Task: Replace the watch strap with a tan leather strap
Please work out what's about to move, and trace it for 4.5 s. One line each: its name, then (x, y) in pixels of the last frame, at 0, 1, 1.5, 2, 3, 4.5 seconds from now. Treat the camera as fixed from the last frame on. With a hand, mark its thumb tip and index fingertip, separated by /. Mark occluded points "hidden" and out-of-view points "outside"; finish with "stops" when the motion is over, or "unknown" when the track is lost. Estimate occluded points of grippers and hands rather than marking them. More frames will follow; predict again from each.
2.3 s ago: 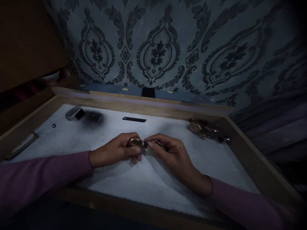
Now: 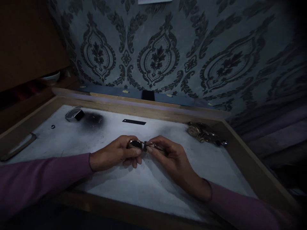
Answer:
tan leather watch strap: (155, 147) (153, 149) (151, 148) (148, 151) (146, 152) (146, 154)
right hand: (147, 147)/(146, 149) (145, 148)/(143, 152) (145, 149)/(147, 149) (147, 146)/(142, 150) (145, 147)/(146, 156) (144, 148)/(153, 165)

